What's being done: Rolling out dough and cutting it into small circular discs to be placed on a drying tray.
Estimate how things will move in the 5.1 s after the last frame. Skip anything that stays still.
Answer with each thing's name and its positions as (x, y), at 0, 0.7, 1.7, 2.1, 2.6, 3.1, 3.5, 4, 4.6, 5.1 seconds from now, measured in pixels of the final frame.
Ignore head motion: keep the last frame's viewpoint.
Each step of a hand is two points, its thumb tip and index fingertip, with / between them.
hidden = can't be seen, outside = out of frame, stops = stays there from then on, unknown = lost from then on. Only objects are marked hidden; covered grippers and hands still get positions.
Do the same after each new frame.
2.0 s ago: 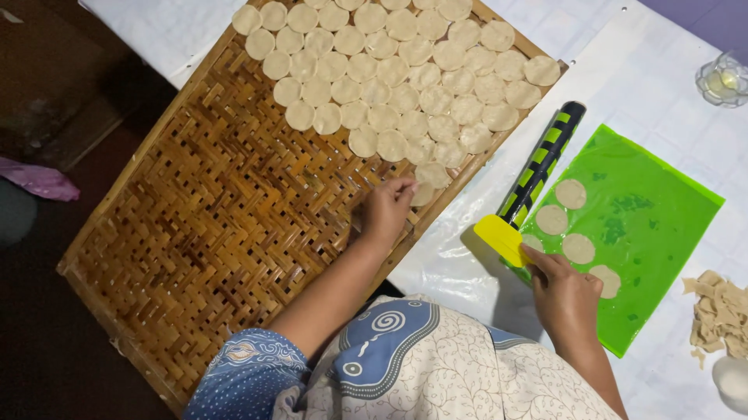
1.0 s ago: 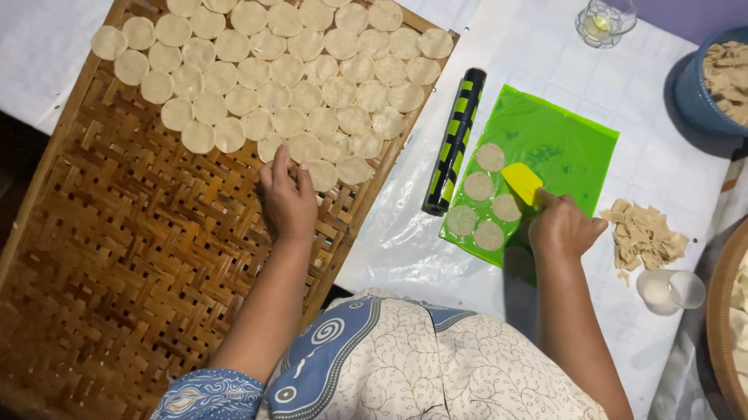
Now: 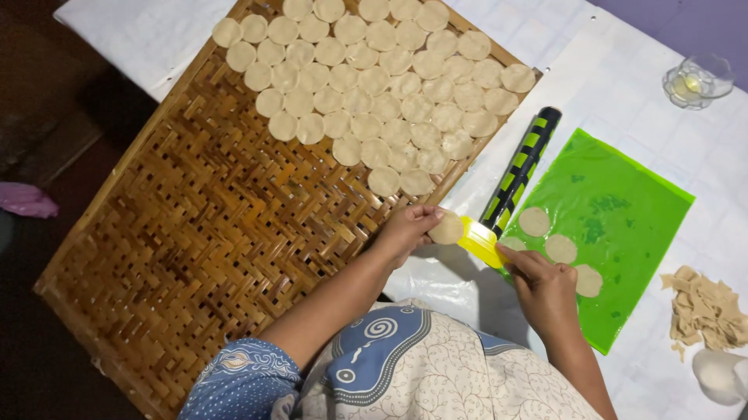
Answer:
yellow spatula: (480, 243) (482, 232) (549, 237) (513, 233) (469, 216) (476, 228) (483, 231) (543, 202) (583, 249) (556, 244)
round dough disc: (445, 228) (350, 176) (335, 165) stops
round dough disc: (534, 222) (534, 222) (525, 217) (489, 216) (410, 181) (243, 12) (253, 3) outside stops
round dough disc: (561, 249) (561, 249) (561, 249) (561, 249) (561, 249) (561, 249) (561, 249) (561, 249) (561, 249) (540, 223)
left hand: (441, 213)/(440, 211) (344, 172)/(345, 162) (349, 156)/(350, 137) (450, 194)/(462, 206) (403, 174)/(404, 166) (237, 16)/(237, 7) outside (271, 28)/outside (389, 155)/(393, 127) (426, 181)/(434, 153)
right hand: (508, 272)/(495, 250) (509, 262)/(501, 242) (581, 266)/(568, 250) (538, 264)/(532, 242) (500, 245)/(491, 225) (509, 248)/(498, 232) (511, 249)/(503, 234) (571, 242)/(565, 214) (610, 285)/(604, 267) (578, 279)/(574, 263)

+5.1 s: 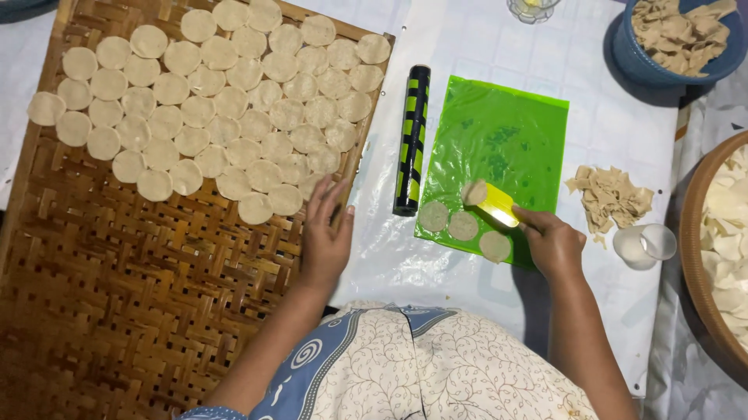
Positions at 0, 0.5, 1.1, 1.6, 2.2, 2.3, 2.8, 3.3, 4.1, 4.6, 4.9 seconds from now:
yellow spatula: (497, 204) (415, 228) (393, 199) (386, 180) (410, 182) (413, 183) (433, 175) (547, 231) (515, 229) (424, 219) (400, 202)
round dough disc: (475, 192) (379, 226) (350, 194) (346, 170) (211, 15) (218, 12) (195, 5) stops
round dough disc: (513, 226) (513, 226) (513, 226) (513, 226) (513, 226) (513, 226) (513, 226) (513, 226) (493, 214) (394, 213) (318, 173)
left hand: (351, 210)/(347, 179) (372, 216)/(378, 213) (267, 143)/(274, 132) (342, 165)/(340, 160) (196, 6)/outside (199, 3)/(202, 3) (180, 2)/outside (321, 139)/(316, 110) (386, 216)/(392, 197) (383, 211)/(385, 205) (306, 176)/(304, 164)
right hand: (526, 229)/(518, 215) (458, 247)/(436, 227) (434, 229)/(414, 204) (424, 203)/(410, 183) (451, 210)/(432, 184) (453, 210)/(434, 185) (469, 203)/(456, 179) (576, 264)/(570, 246) (534, 259)/(533, 244) (460, 246)/(446, 227) (439, 227)/(427, 209)

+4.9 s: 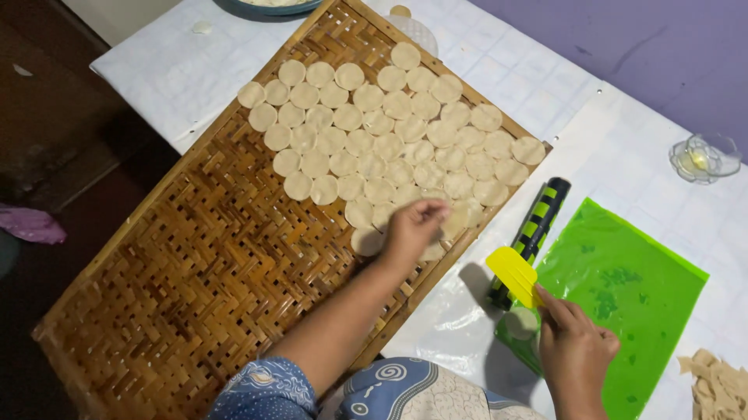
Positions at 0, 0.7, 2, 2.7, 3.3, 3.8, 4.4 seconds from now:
yellow spatula: (514, 275) (513, 279) (602, 386) (537, 320) (503, 281) (507, 304) (602, 304)
round dough disc: (455, 218) (375, 70) (356, 55) stops
round dough disc: hidden hidden (568, 355) (501, 299) (354, 76) (370, 42) (365, 33)
left hand: (446, 217)/(448, 206) (366, 58)/(370, 59) (455, 215)/(455, 183) (493, 283)/(497, 283) (351, 64)/(351, 61) (369, 29)/(371, 28) (399, 68)/(396, 26)
right hand: (545, 315)/(539, 293) (546, 321)/(538, 292) outside/(624, 409) (567, 360)/(560, 334) (541, 317)/(530, 295) (530, 330)/(529, 316) (630, 353)/(626, 327)

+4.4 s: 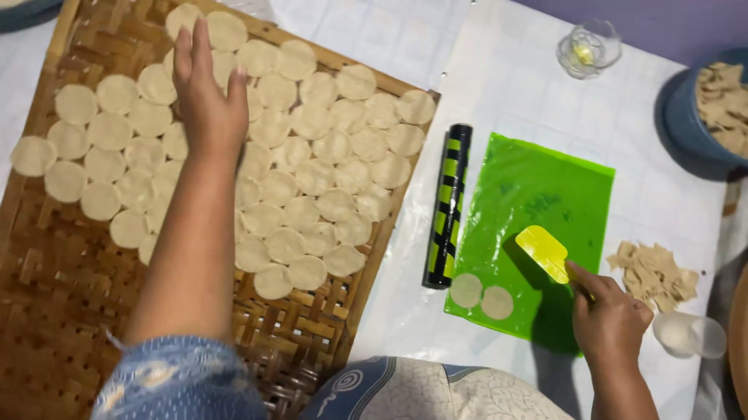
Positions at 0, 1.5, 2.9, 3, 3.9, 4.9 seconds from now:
yellow spatula: (543, 253) (482, 314) (464, 272) (470, 273) (490, 308) (465, 339)
round dough disc: (497, 302) (441, 300) (112, 60) (105, 46) stops
round dough disc: (466, 291) (466, 291) (466, 291) (466, 291) (457, 287) (421, 330)
left hand: (237, 76)/(202, 25) (429, 295)/(433, 289) (99, 53)/(107, 39) (111, 69)/(79, 27) (355, 278)/(345, 239) (411, 304)/(418, 304)
right hand: (579, 293)/(570, 269) (526, 343)/(509, 322) (500, 298)/(492, 279) (513, 302)/(500, 283) (529, 337)/(512, 321) (506, 363)/(491, 349)

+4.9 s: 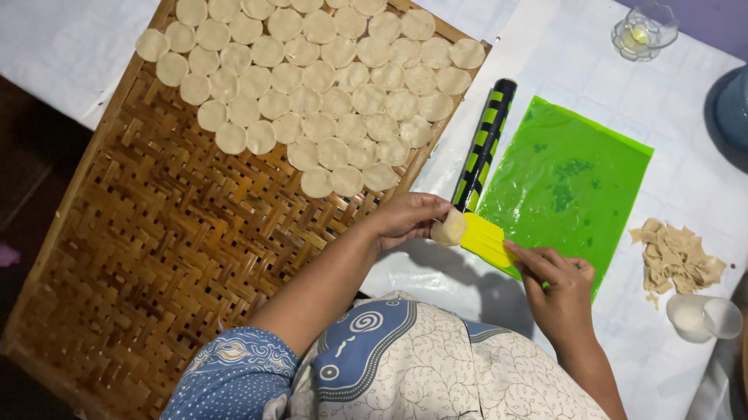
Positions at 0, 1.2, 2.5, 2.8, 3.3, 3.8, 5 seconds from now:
yellow spatula: (485, 240) (465, 211) (612, 290) (660, 281) (724, 240) (725, 214) hidden
black and green striped rolling pin: (483, 149) (483, 149) (483, 149) (483, 149) (483, 149) (483, 149) (578, 177)
pile of dough scraps: (676, 258) (676, 258) (676, 258) (656, 249) (644, 202) (581, 177) (567, 164)
round dough disc: (449, 228) outside hidden hidden hidden hidden outside
left hand: (446, 205)/(451, 210) outside (472, 207)/(485, 169) (484, 222)/(493, 186) (526, 209)/(531, 174) (557, 180)/(541, 150) (540, 181)/(568, 152)
right hand: (517, 266)/(507, 249) (511, 257)/(507, 236) (587, 346)/(600, 326) (617, 298)/(632, 284) (601, 268)/(626, 228) (607, 256)/(639, 216) (624, 186)/(638, 173)

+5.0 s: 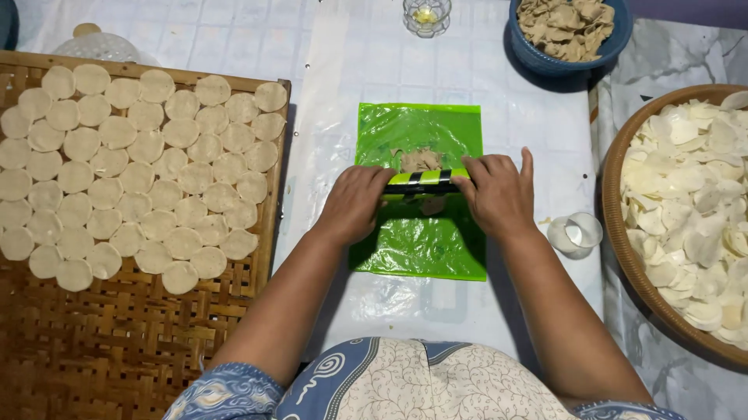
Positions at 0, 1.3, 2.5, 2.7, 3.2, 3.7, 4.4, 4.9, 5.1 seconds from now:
black and green striped rolling pin: (423, 182) (415, 195) (412, 153) (411, 155) (422, 179) (408, 208) (406, 209) (416, 211) (414, 187)
left hand: (386, 203)/(393, 169) (385, 201)/(379, 173) (380, 100)/(366, 80) (379, 109)/(362, 91) (381, 189)/(383, 154) (380, 188)/(376, 166) (380, 193)/(372, 166) (369, 216)/(372, 188) (383, 186)/(373, 153)
right hand: (454, 179)/(465, 160) (443, 192)/(464, 163) (440, 99)/(458, 80) (444, 119)/(457, 114) (461, 204)/(460, 168) (443, 196)/(456, 179) (431, 198)/(450, 169) (464, 235)/(460, 203) (440, 198)/(459, 173)

